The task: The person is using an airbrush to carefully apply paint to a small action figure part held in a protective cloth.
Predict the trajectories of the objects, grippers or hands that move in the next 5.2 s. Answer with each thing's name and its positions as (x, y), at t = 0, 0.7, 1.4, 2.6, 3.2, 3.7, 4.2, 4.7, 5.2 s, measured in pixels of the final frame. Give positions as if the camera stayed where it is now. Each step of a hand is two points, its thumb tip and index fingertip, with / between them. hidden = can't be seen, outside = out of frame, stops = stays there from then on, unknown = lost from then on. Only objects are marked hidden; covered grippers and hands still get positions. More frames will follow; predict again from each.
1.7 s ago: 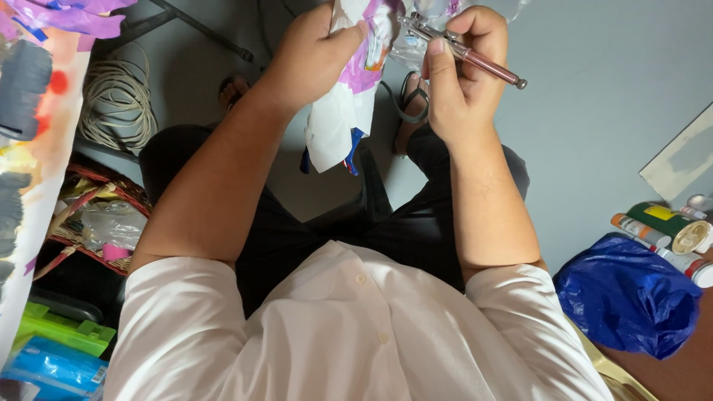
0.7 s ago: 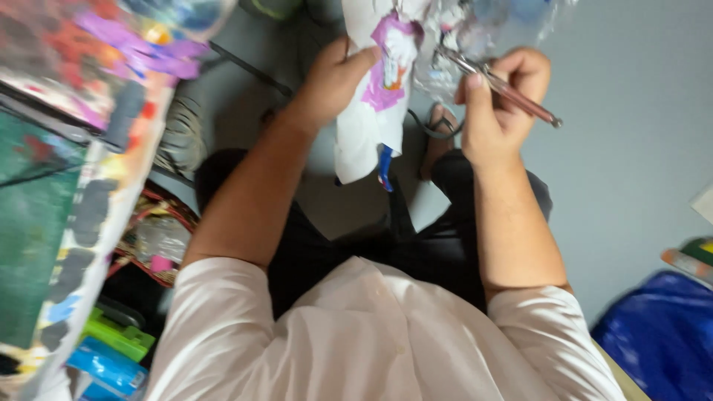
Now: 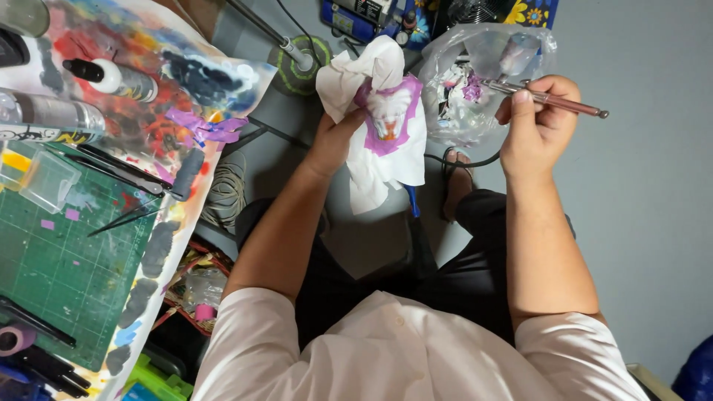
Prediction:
action figure wrapped in white tissue and purple tape: (382, 123) (385, 112) (385, 107) (368, 154) (366, 169) (367, 160) (368, 151) (369, 142) (368, 132)
silver airbrush with red handle: (539, 97) (555, 68) (554, 65) (414, 145) (404, 154) (404, 152) (405, 153) (445, 131) (477, 119)
left hand: (358, 119)/(362, 93) (357, 100)/(365, 98) (362, 97)/(373, 98) (360, 127)/(362, 124) (356, 120)/(364, 132) unknown
right hand: (522, 95)/(536, 88) (546, 66)/(559, 62) (544, 64)/(549, 56) (404, 143)/(405, 127) (396, 149)/(399, 141) (397, 148)/(399, 140) (397, 149)/(400, 140) (437, 127)/(444, 107) (464, 113)/(473, 97)

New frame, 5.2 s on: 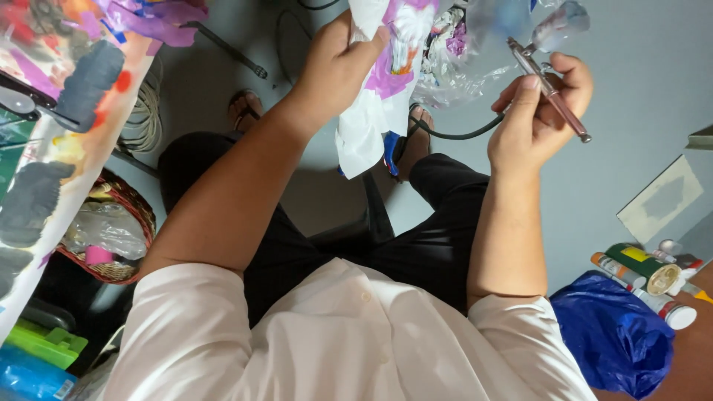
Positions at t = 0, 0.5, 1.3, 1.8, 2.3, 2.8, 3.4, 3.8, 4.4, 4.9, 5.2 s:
action figure wrapped in white tissue and purple tape: (391, 61) (390, 62) (388, 80) (390, 86) (388, 80) (392, 61) (394, 67) (388, 67) (383, 63) stops
silver airbrush with red handle: (548, 90) (470, 121) (458, 123) (456, 121) (475, 121) (556, 98) (543, 110) (489, 130) (479, 124) (478, 118) (479, 116)
left hand: (381, 37)/(385, 32) (384, 40)/(388, 34) (383, 44)/(385, 54) (385, 39)/(385, 62) (387, 39)/(387, 50) (368, 36)/(379, 25) (365, 47)/(374, 21) (371, 48)/(370, 54) (371, 42)/(372, 39) stops
right hand: (532, 77)/(557, 60) (456, 112)/(474, 97) (443, 112)/(460, 103) (444, 110)/(461, 102) (462, 110)/(487, 92) (545, 87)/(571, 77) (526, 97)/(550, 77) (473, 122)/(494, 105) (463, 115)/(481, 102) stops

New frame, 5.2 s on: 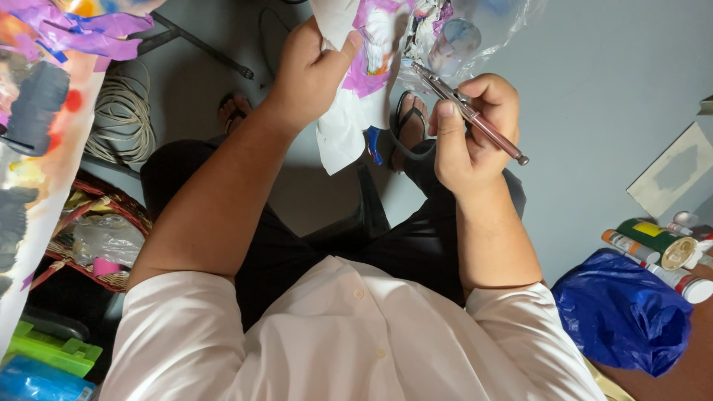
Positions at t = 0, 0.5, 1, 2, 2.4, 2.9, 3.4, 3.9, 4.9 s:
action figure wrapped in white tissue and purple tape: (368, 62) (367, 66) (371, 70) (372, 74) (375, 74) (375, 74) (360, 46) (357, 48) (363, 75)
silver airbrush with red handle: (467, 110) (474, 111) (481, 106) (486, 103) (493, 95) (492, 91) (539, 78) (570, 56) (517, 128)
left hand: (353, 42)/(356, 39) (353, 44)/(356, 40) (358, 54)/(361, 45) (359, 57)/(364, 49) (360, 58)/(364, 50) (360, 57)/(361, 55) (328, 24)/outside (320, 26)/outside (336, 49)/(354, 18)
right hand: (450, 105)/(467, 92) (456, 103)/(477, 90) (462, 99)/(483, 86) (465, 94)/(487, 81) (473, 87)/(495, 72) (473, 84)/(494, 70) (519, 70)/(540, 64) (549, 50)/(585, 28) (495, 119)/(511, 99)

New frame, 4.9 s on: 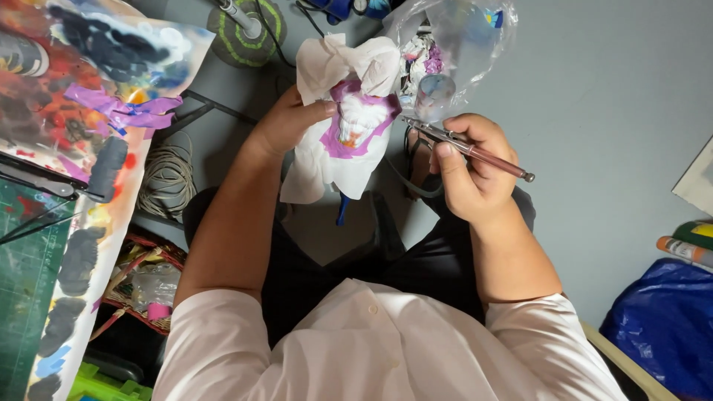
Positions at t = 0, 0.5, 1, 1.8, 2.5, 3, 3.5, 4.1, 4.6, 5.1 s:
action figure wrapped in white tissue and purple tape: (352, 127) (350, 128) (351, 127) (350, 128) (349, 127) (349, 127) (350, 128) (352, 127) (348, 106) (344, 108)
silver airbrush with red handle: (463, 147) (457, 145) (457, 144) (457, 147) (455, 149) (451, 151) (448, 152) (444, 152) (465, 124) (462, 94)
left hand: (326, 111)/(339, 86) (325, 111)/(339, 90) (326, 112)/(341, 90) (325, 111)/(342, 87) (326, 110)/(342, 87) (326, 110)/(342, 89) (328, 110)/(342, 90) (330, 107)/(343, 90) (325, 92)/(333, 77) (323, 96)/(333, 76)
right hand: (445, 143)/(453, 125) (440, 142)/(451, 128) (438, 141)/(450, 126) (439, 145)/(451, 130) (436, 146)/(447, 134) (432, 149)/(443, 135) (431, 150)/(440, 137) (426, 152)/(436, 138) (447, 123)/(460, 117) (450, 96)/(460, 85)

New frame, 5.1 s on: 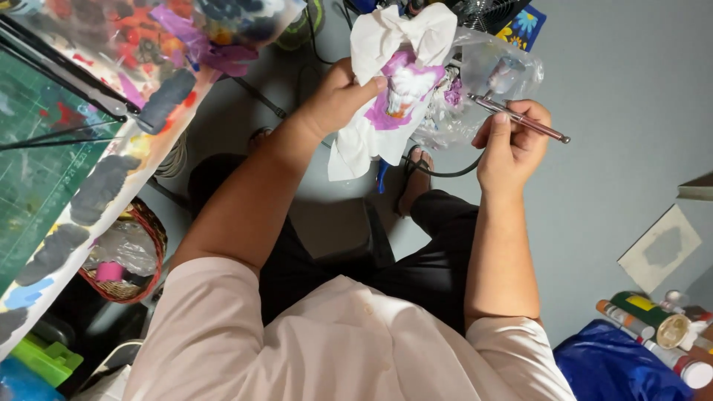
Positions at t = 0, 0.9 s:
silver airbrush with red handle: (515, 116) (500, 128)
right hand: (503, 115)/(516, 107) (486, 125)/(498, 108)

